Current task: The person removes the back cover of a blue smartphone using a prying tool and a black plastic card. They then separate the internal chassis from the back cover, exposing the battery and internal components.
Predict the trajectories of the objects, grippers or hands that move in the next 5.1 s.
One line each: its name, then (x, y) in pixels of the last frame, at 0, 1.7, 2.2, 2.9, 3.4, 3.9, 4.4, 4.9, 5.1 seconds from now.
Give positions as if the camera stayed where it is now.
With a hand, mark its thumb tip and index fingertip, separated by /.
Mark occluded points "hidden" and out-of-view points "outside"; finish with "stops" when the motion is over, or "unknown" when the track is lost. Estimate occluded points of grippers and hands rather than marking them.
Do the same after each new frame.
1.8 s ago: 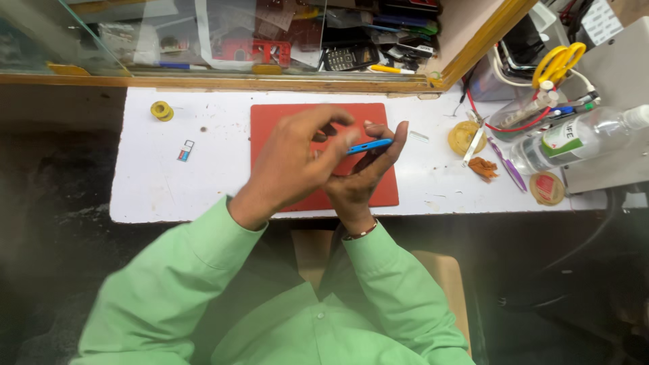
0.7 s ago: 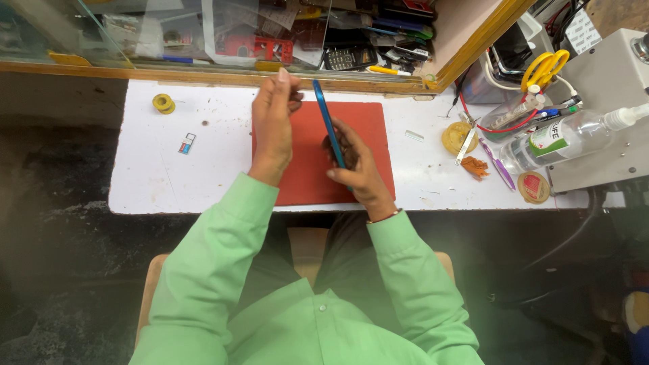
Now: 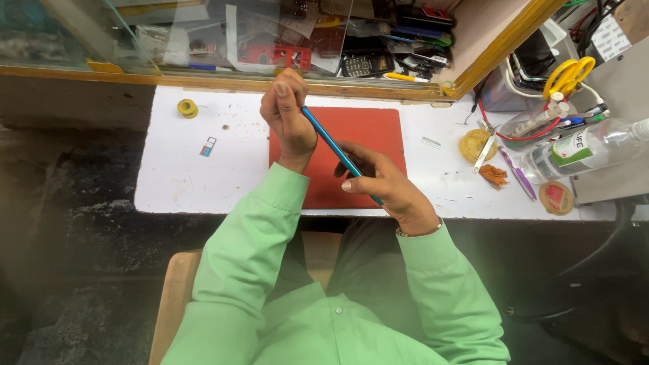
blue smartphone: (339, 152) (354, 128) (362, 115) (364, 124) (363, 130) (361, 137) (357, 143) (351, 144) (348, 141)
right hand: (348, 187)/(334, 149) (345, 163)/(359, 118) (321, 136)/(379, 91) (354, 123)/(384, 92) (328, 145)/(388, 106) (316, 144)/(381, 116) (308, 147)/(376, 124) (308, 149)/(376, 125) (306, 147)/(367, 120)

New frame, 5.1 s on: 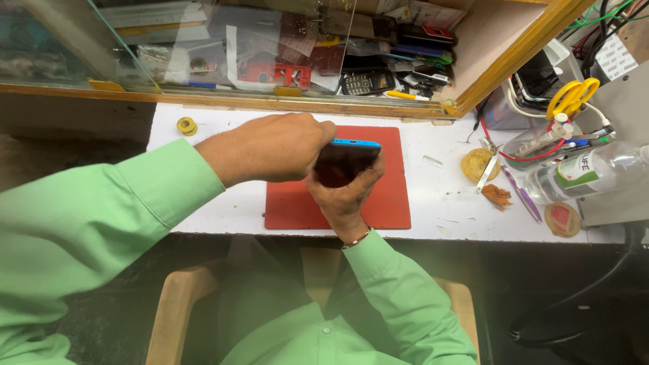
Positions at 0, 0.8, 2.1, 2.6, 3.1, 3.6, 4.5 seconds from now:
blue smartphone: (348, 160) (353, 168) (327, 184) (334, 187) (325, 149) (324, 146) (312, 131)
small metal prying blade: (432, 160) (432, 160) (432, 160) (432, 160) (430, 168) (429, 175) (419, 216)
left hand: (310, 158)/(313, 147) (353, 158)/(353, 144) (289, 187)/(301, 180) (343, 183)/(345, 167) (315, 131)/(339, 147) (300, 123)/(335, 137) (308, 120)/(314, 110)
right hand: (305, 165)/(366, 140) (305, 168)/(362, 136) (357, 187)/(356, 181) (358, 184)/(347, 171) (416, 154)/(423, 146) (420, 177)/(423, 165) (419, 223)/(424, 210)

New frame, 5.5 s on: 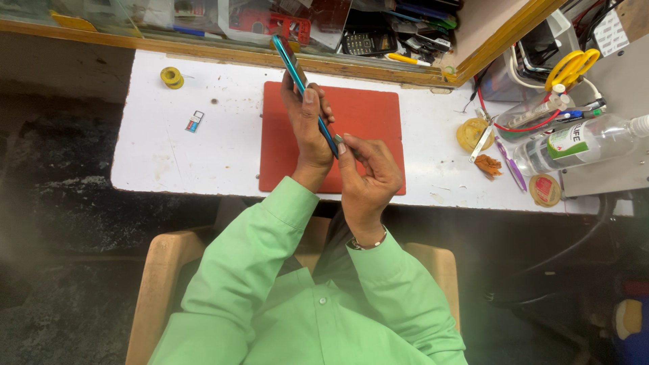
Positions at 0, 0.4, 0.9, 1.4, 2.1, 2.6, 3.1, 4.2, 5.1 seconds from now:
blue smartphone: (306, 96) (305, 97) (307, 92) (311, 90) (308, 97) (310, 102) (307, 100) (310, 118) (325, 116)
small metal prying blade: (338, 141) hidden hidden hidden hidden hidden hidden (365, 149) hidden
left hand: (308, 91)/(297, 67) (307, 89)/(292, 66) (296, 93)/(302, 59) (298, 95)/(304, 63) (295, 97)/(294, 69) (292, 94)/(295, 66) (289, 92)/(294, 67) (283, 79)/(314, 97) (318, 108)/(320, 90)
right hand: (342, 147)/(346, 136) (341, 153)/(339, 141) (336, 149)/(341, 135) (335, 134)/(338, 125) (336, 145)/(335, 135) (339, 157)/(337, 148) (343, 165)/(339, 156) (368, 154)/(370, 143) (378, 124)/(378, 120)

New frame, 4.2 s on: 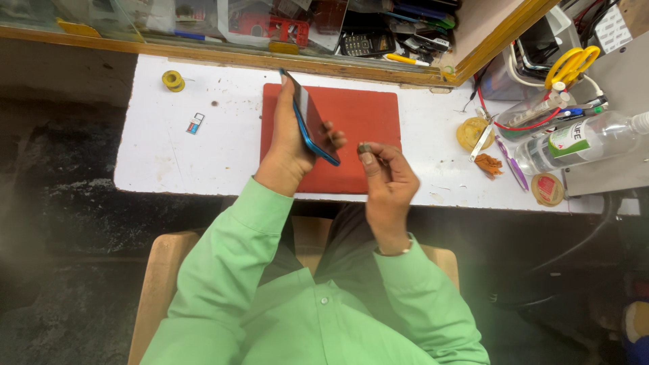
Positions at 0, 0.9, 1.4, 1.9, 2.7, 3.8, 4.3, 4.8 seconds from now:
blue smartphone: (310, 120) (324, 117) (356, 104) (346, 103) (346, 104) (331, 118) (341, 113) (340, 111)
left hand: (282, 81)/(314, 98) (318, 109)/(319, 91) (342, 125)/(348, 96) (330, 106)/(336, 92) (327, 89)/(330, 92) (310, 75)/(314, 83) (320, 100)/(328, 87) (316, 97)/(322, 88)
right hand: (367, 154)/(369, 143) (378, 124)/(377, 120) (378, 90)/(371, 91) (371, 81)/(370, 80) (375, 83)/(376, 79) (362, 99)/(369, 90) (369, 93)/(372, 86) (369, 94)/(374, 86)

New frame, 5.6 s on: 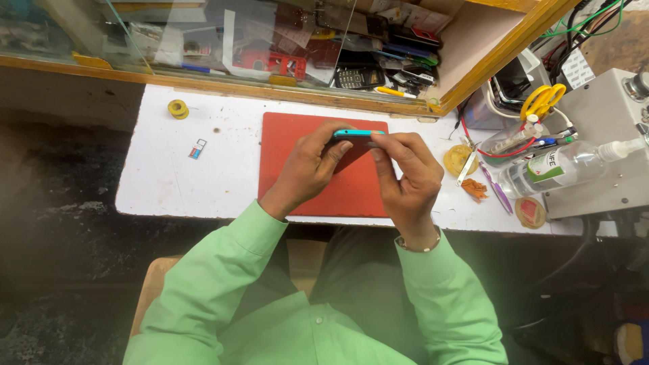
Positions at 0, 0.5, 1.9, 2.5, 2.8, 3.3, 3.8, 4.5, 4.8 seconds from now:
blue smartphone: (357, 140) (355, 141) (359, 134) (361, 138) (349, 147) (330, 138) (328, 135) (338, 165) (350, 144)
left hand: (347, 144)/(351, 130) (356, 147)/(358, 134) (354, 138)/(358, 128) (352, 137)/(354, 128) (340, 144)/(344, 134) (322, 120)/(323, 114) (299, 100)/(311, 100) (332, 176)/(314, 144) (324, 162)/(319, 143)
right hand: (374, 148)/(376, 135) (365, 139)/(364, 130) (380, 138)/(368, 125) (400, 141)/(388, 129) (399, 147)/(392, 139) (384, 161)/(406, 134) (321, 183)/(332, 131) (359, 199)/(343, 160) (362, 152)/(372, 121)

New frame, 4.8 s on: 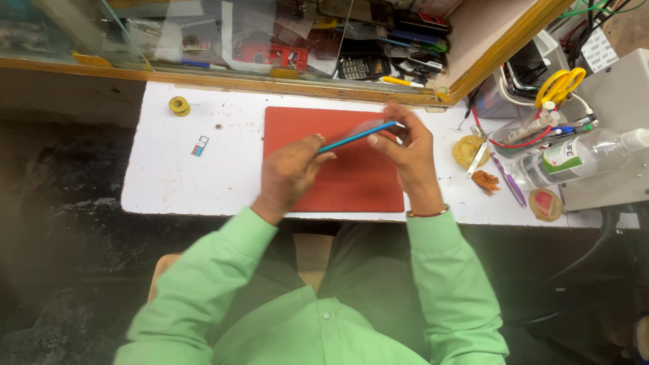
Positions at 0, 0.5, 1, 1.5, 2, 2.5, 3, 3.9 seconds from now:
blue smartphone: (355, 137) (340, 127) (312, 120) (318, 119) (320, 118) (313, 121) (300, 121) (342, 150)
left hand: (328, 157)/(323, 137) (337, 129)/(307, 86) (316, 66)/(305, 66) (283, 57)/(300, 76) (282, 62)/(300, 81) (274, 66)/(293, 81) (249, 65)/(271, 62) (306, 146)/(308, 132)
right hand: (368, 145)/(377, 112) (345, 127)/(349, 92) (340, 157)/(338, 147) (343, 146)/(342, 145) (344, 137)/(343, 136) (331, 124)/(330, 120) (332, 147)/(324, 133) (368, 159)/(371, 148)

